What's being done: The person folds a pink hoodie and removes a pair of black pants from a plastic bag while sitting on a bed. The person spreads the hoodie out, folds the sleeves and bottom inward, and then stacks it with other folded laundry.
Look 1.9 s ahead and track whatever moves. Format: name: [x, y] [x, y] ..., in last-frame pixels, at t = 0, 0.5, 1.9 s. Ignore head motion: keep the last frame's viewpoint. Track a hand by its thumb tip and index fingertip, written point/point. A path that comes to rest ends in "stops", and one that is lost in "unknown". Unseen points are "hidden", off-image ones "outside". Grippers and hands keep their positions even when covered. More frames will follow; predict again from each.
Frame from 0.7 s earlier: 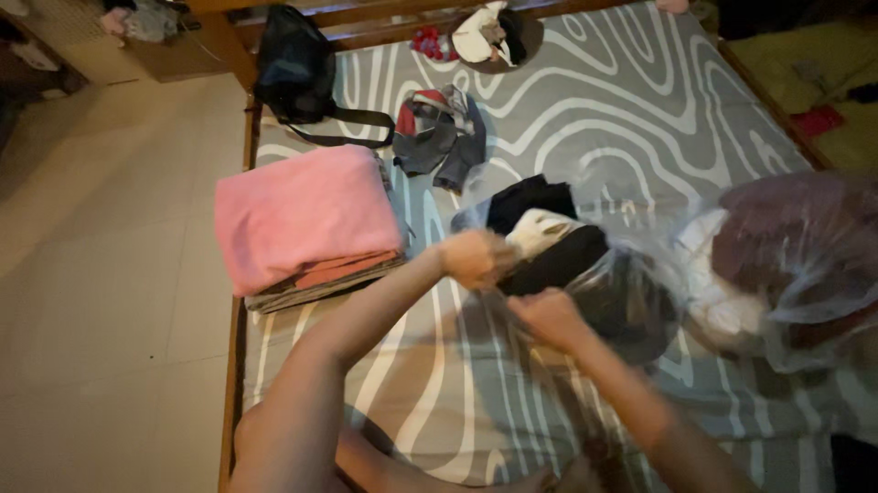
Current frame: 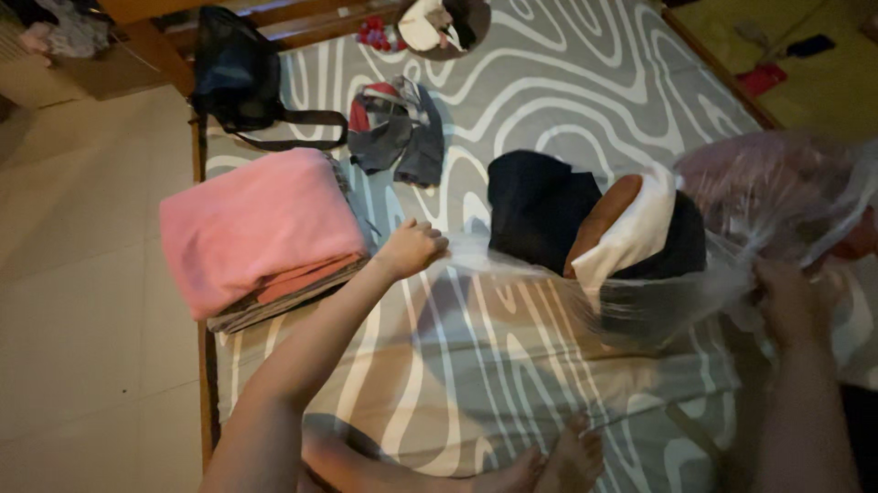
clear plastic bag: [634, 304] [642, 378] [628, 258]
stack of folded black, white and brown clothes: [610, 236] [589, 292] [553, 301]
left hand: [443, 258]/[435, 252] [467, 281]/[460, 276] [555, 320]/[536, 311]
right hand: [758, 273]/[755, 272] [704, 323]/[705, 302] [652, 328]/[651, 305]

